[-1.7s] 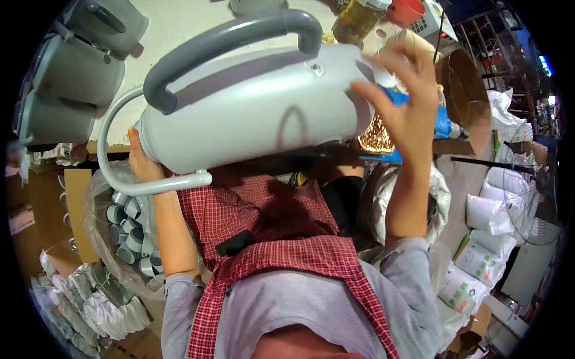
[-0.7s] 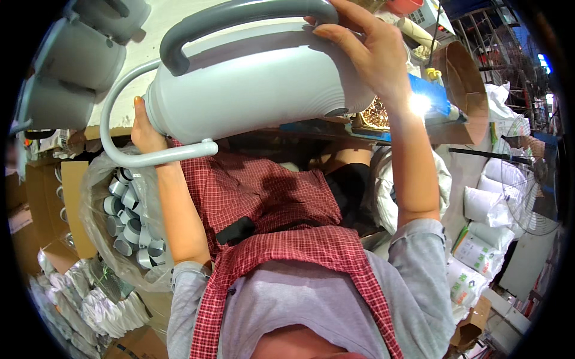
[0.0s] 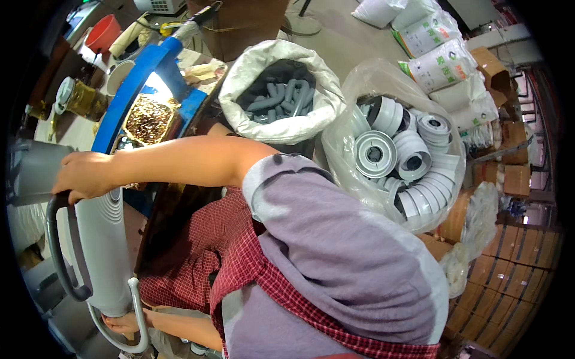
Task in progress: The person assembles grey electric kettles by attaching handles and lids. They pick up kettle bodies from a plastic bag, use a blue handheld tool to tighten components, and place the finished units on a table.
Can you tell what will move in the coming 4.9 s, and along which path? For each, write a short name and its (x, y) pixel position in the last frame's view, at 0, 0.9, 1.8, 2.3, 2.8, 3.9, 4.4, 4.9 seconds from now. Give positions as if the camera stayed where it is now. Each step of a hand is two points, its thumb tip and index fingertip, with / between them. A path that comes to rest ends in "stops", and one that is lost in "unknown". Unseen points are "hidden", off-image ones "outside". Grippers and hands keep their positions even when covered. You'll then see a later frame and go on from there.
grey kettle with dark side handle: (103, 247) (101, 266) (135, 308) (146, 315) (138, 329) (113, 354) (110, 342) (99, 344)
round grey kettle base cap: (435, 128) (394, 93) hidden hidden outside (122, 315) (130, 330) hidden
light grey U-shaped carry handle: hidden hidden hidden hidden hidden (108, 295) (111, 314) (96, 348)
left hand: (109, 291)/(101, 294) (114, 339)/(107, 343) outside (175, 353)/(170, 351) outside unknown
right hand: (75, 210)/(65, 199) (413, 85)/(408, 86) (125, 303)/(76, 289) (158, 337)/(120, 344) (59, 317)/(54, 297) (83, 275)/(70, 263) (113, 269)/(108, 268) (85, 296)/(94, 294)

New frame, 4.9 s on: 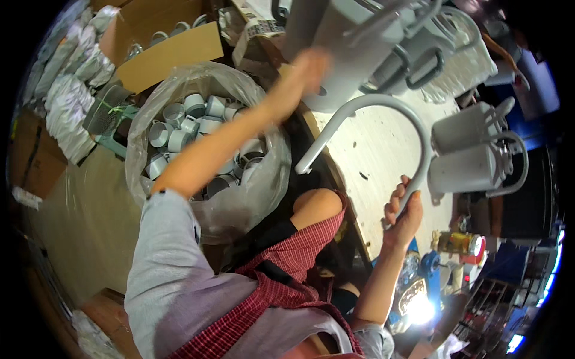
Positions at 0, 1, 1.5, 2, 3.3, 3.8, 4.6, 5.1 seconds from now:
light grey U-shaped carry handle: (395, 103) hidden hidden hidden (453, 348) (361, 169) (231, 153) (232, 156)
grey kettle body: hidden hidden hidden hidden (372, 321) (330, 265) (287, 241) (290, 242)
left hand: (315, 66)/(321, 58) (261, 61)/(264, 60) (262, 59)/(261, 54) (271, 76)/(271, 73) (411, 303)/(430, 256) (344, 212)/(334, 211) (243, 169)/(249, 159) (247, 171)/(251, 163)
right hand: (418, 188)/(400, 176) (363, 209)/(371, 198) (362, 217)/(369, 203) (380, 244)/(388, 226) (456, 334)/(464, 337) (412, 307)/(415, 305) (414, 299)/(418, 297) (443, 261)/(444, 260)

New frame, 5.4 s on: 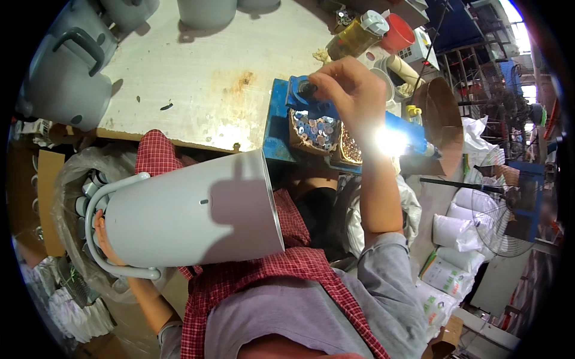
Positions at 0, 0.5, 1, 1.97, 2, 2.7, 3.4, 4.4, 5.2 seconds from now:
light grey U-shaped carry handle: (90, 224) (85, 229) (83, 226) (66, 185) (66, 185) (164, 89) (195, 68) (186, 63) (182, 81)
grey kettle body: (193, 214) (193, 218) (184, 193) (194, 115) (193, 116) (344, 105) (349, 111) (317, 90) (333, 95)
dark grey side handle: hidden hidden hidden hidden hidden hidden hidden (412, 220) (399, 91)
small copper screw: (310, 79) (316, 76) (316, 76) hidden hidden hidden hidden hidden (328, 84)
left hand: (102, 226)/(105, 210) (100, 224)/(100, 212) (98, 220)/(93, 207) (81, 168)/(80, 154) (81, 169)/(81, 156) (232, 91)/(222, 73) (235, 78)/(232, 65) (218, 69)/(219, 56) (272, 99)/(255, 68)
right hand: (316, 77)/(322, 76) (320, 133)/(317, 126) (325, 135)/(326, 132) (332, 79)/(333, 64) (328, 79)/(328, 67) (413, 152)/(410, 144) (416, 142)/(413, 136) (407, 216)/(421, 216) (393, 106)/(396, 67)

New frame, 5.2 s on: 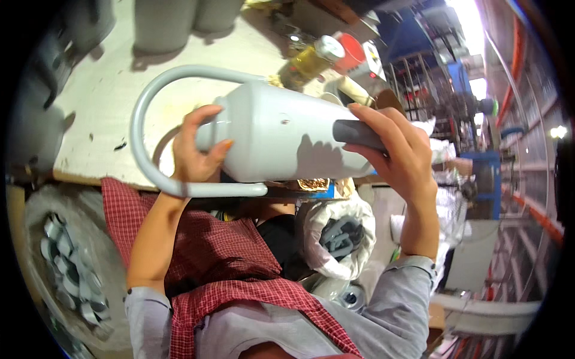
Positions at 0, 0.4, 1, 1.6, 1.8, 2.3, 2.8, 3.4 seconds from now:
light grey U-shaped carry handle: (137, 127) (144, 140) (142, 139) (144, 136) (146, 138) (143, 139) (140, 139) (126, 127)
grey kettle body: (292, 135) (268, 132) (280, 136) (267, 137) (268, 138) (266, 139) (265, 140) (286, 146)
dark grey side handle: (361, 135) (337, 101) (323, 112) (319, 118) (324, 112) (317, 113) (315, 115) (308, 94)
left hand: (231, 143)/(212, 109) (236, 146)/(219, 111) (235, 146)/(220, 112) (238, 140)/(221, 107) (238, 140)/(222, 108) (238, 141)/(221, 109) (237, 141)/(220, 108) (204, 113)/(211, 97)
right hand: (353, 147)/(359, 113) (316, 169)/(300, 152) (327, 119)/(322, 81) (323, 128)/(318, 94) (327, 125)/(322, 91) (322, 123)/(316, 90) (319, 125)/(310, 93) (302, 112)/(327, 90)

